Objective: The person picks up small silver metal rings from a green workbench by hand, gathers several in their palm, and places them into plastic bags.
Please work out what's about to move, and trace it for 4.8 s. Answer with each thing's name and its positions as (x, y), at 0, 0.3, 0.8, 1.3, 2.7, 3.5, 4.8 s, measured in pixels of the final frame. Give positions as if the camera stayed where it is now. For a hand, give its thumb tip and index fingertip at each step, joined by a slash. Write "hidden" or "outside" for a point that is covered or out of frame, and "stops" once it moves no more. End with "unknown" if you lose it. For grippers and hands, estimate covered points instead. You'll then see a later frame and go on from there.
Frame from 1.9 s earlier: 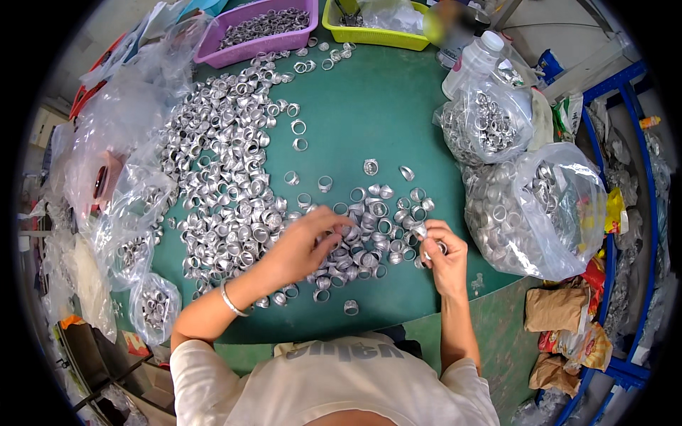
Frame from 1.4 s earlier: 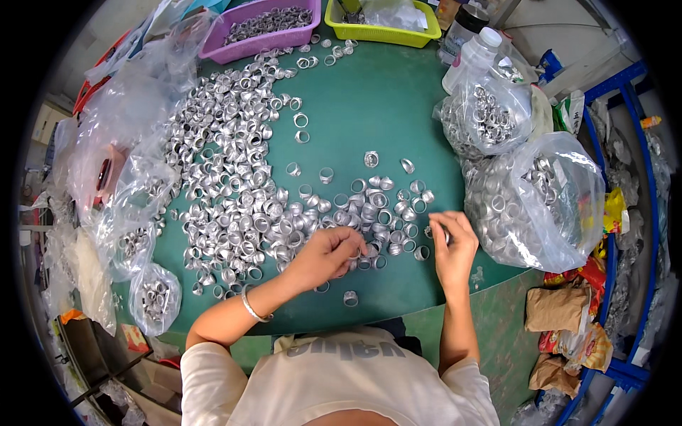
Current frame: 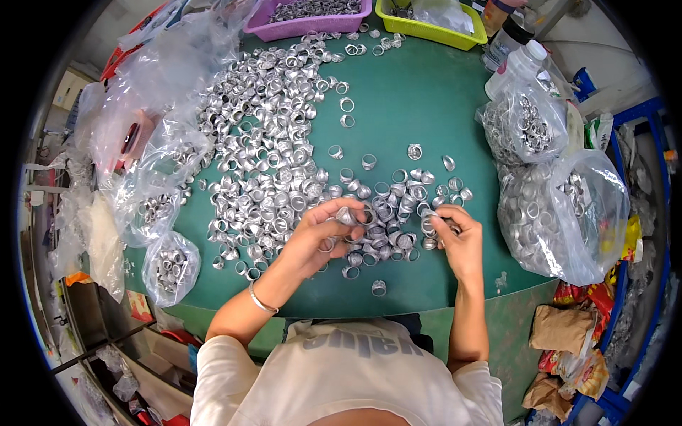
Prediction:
bunch of silver rings: (435, 225) (429, 246) (431, 244) (438, 260) (429, 276) (416, 295) (397, 253)
bunch of silver rings: (341, 224) (362, 246) (348, 251) hidden hidden hidden (334, 237)
left hand: (348, 230)/(361, 206) (375, 240)/(384, 244) (366, 250)/(373, 245) (365, 252)/(369, 238) (347, 277)/(346, 267) (354, 285)/(342, 260) (339, 238)/(343, 233)
right hand: (433, 216)/(433, 218) (436, 230)/(419, 234) (436, 221)/(425, 222) (435, 240)/(429, 246) (415, 263)/(419, 258) (415, 290)/(409, 269) (382, 245)/(380, 236)

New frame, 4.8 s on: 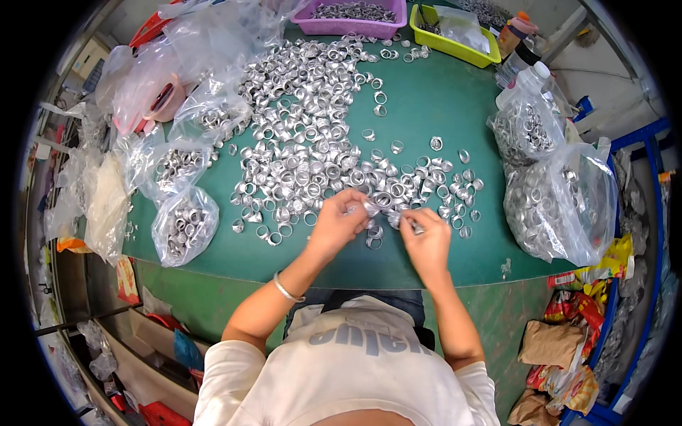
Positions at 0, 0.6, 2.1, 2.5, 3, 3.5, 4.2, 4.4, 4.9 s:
bunch of silver rings: (417, 228) (411, 223) hidden hidden (393, 217) (379, 238) hidden hidden hidden
bunch of silver rings: (360, 209) (349, 229) hidden (333, 219) (337, 234) (368, 235) hidden hidden hidden
left hand: (365, 210)/(368, 206) (369, 223)/(374, 224) (347, 201)/(349, 192) (340, 212)/(349, 208) (336, 219)/(353, 210) (365, 204)/(387, 203) (605, 170)/(597, 174) (517, 135)/(525, 131) (342, 207)/(349, 190)
right hand: (404, 220)/(403, 211) (397, 216)/(402, 210) (375, 210)/(372, 204) (375, 207)/(374, 198) (387, 206)/(383, 199) (380, 229)/(378, 218) (581, 187)/(581, 180) (549, 200)/(557, 187) (375, 207)/(375, 184)

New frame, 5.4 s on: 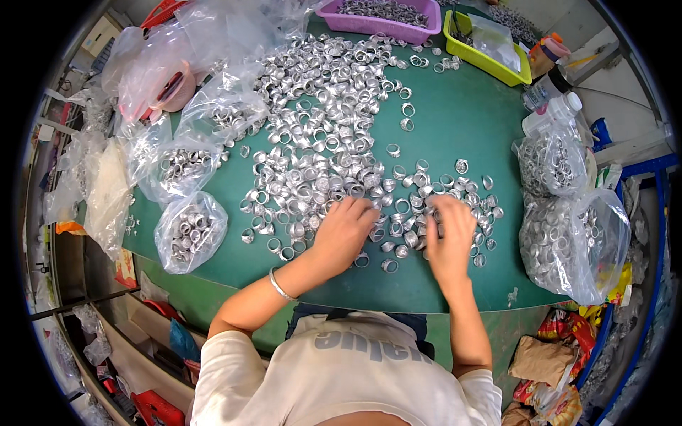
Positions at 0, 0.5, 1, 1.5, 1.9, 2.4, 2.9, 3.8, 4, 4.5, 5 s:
bunch of silver rings: hidden hidden hidden (430, 224) (424, 225) (417, 226) (420, 228) (412, 215) (410, 212) (418, 195) (414, 205)
left hand: (369, 226)/(377, 210) (333, 213)/(343, 212) (359, 230)/(367, 220) (365, 233)/(366, 217) (381, 217)/(373, 204) (352, 199)/(362, 205) (359, 217)/(377, 213) (377, 227)/(383, 218) (372, 229)/(379, 217) (377, 195)/(383, 185) (375, 201)/(381, 193)
right hand: (432, 220)/(436, 201) (422, 217)/(425, 210) (409, 215)/(413, 214) (433, 222)/(430, 220) (394, 231)/(406, 233) (396, 220)/(404, 213) (417, 219)/(408, 227) (398, 207)/(398, 193) (402, 212)/(400, 197) (416, 189)/(407, 183) (410, 203)/(403, 200)

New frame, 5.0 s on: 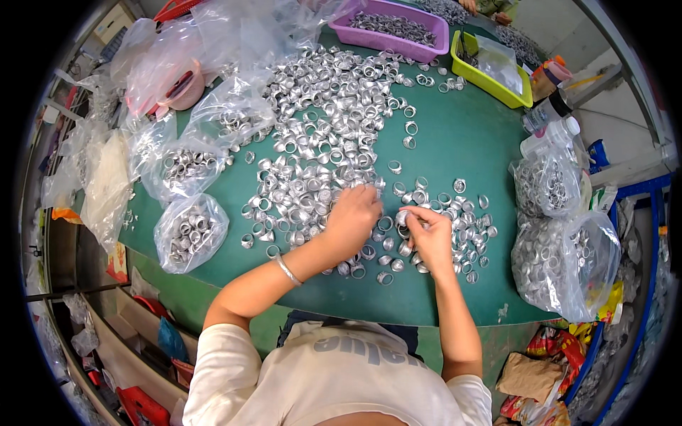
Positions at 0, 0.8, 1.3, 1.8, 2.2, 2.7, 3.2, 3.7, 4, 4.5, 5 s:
bunch of silver rings: (410, 220) hidden hidden hidden (402, 199) (405, 208) (392, 208) (379, 208) (377, 213) (374, 221) (393, 216)
bunch of silver rings: hidden hidden (307, 178) (318, 183) (325, 186) (316, 202) (309, 193) (301, 190) (295, 189) (282, 220) (283, 226)
left hand: (373, 215)/(379, 207) (346, 183)/(353, 169) (305, 157)/(314, 165) (339, 189)/(343, 179) (343, 196)/(346, 190) (324, 189)/(319, 208) (325, 196)/(321, 190) (319, 207)/(330, 192) (309, 193)/(314, 179) (286, 198)/(300, 195) (320, 211)/(321, 195)
right hand: (406, 218)/(400, 215) (394, 188)/(394, 181) (389, 208)/(389, 193) (384, 189)/(382, 179) (394, 197)/(386, 186) (400, 201)/(396, 178) (372, 186)/(366, 177) (364, 196)/(359, 190) (340, 202)/(348, 190) (374, 196)/(354, 206) (400, 190)/(387, 195)

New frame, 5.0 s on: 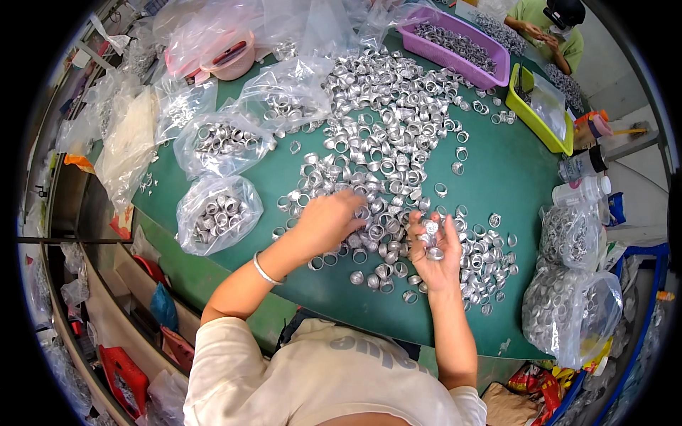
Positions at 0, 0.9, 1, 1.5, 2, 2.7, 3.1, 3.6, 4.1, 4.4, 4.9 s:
bunch of silver rings: (432, 240) (421, 246) (419, 247) (412, 251) (418, 255) (434, 276) (588, 313) hidden hidden hidden hidden
bunch of silver rings: (323, 228) (326, 242) (324, 243) (322, 239) (347, 237) (418, 282) (584, 313) hidden hidden hidden hidden
bunch of silver rings: hidden hidden hidden hidden hidden hidden hidden hidden hidden (413, 243) (402, 258)
left hand: (360, 219)/(365, 203) (322, 223)/(351, 225) (320, 222)/(348, 224) (345, 244)/(344, 241) (355, 248)/(354, 234) (412, 261)/(422, 248) (601, 293)/(602, 293) (532, 294)/(551, 286) (350, 249)/(360, 232) (345, 250)/(351, 243) (361, 268)/(365, 258)
right hand: (444, 216)/(431, 218) (392, 241)/(377, 223) (391, 239)/(381, 221) (425, 238)/(405, 226) (431, 230)/(418, 229) (465, 269)/(467, 253) (601, 316)/(604, 305) (565, 307)/(582, 299) (380, 251)/(388, 245) (415, 244)/(410, 245) (412, 255)/(404, 252)

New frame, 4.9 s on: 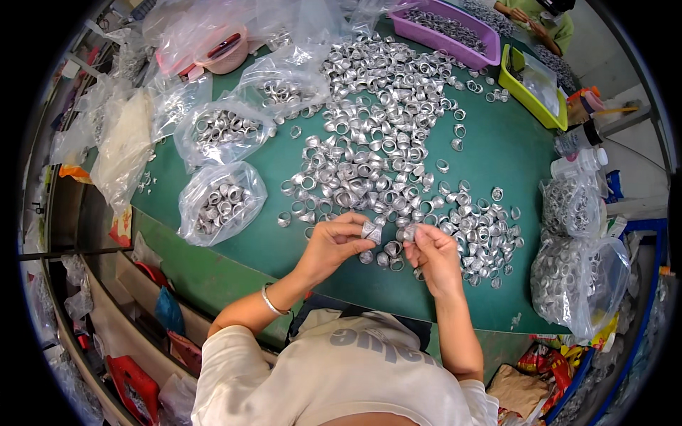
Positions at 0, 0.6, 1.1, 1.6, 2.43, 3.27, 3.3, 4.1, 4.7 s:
bunch of silver rings: (409, 233) (384, 249) (397, 241) (410, 233) (415, 223) (412, 208) (413, 209) (498, 321) (501, 368)
silver ring: hidden hidden hidden hidden hidden (364, 191) (364, 191) (478, 290) hidden
left hand: (369, 246)/(373, 235) (376, 271)/(385, 254) (354, 206)/(360, 188) (332, 194)/(342, 191) (348, 211)/(356, 199) (355, 199)/(354, 201) (355, 197)/(355, 202) (474, 294)/(468, 293) (558, 313)/(555, 309)
right hand: (419, 230)/(410, 228) (379, 254)/(373, 239) (374, 220)/(387, 226) (416, 221)/(407, 231) (411, 212)/(403, 206) (394, 198)/(395, 201) (395, 199)/(395, 201) (511, 312)/(502, 312) (510, 369)/(508, 364)

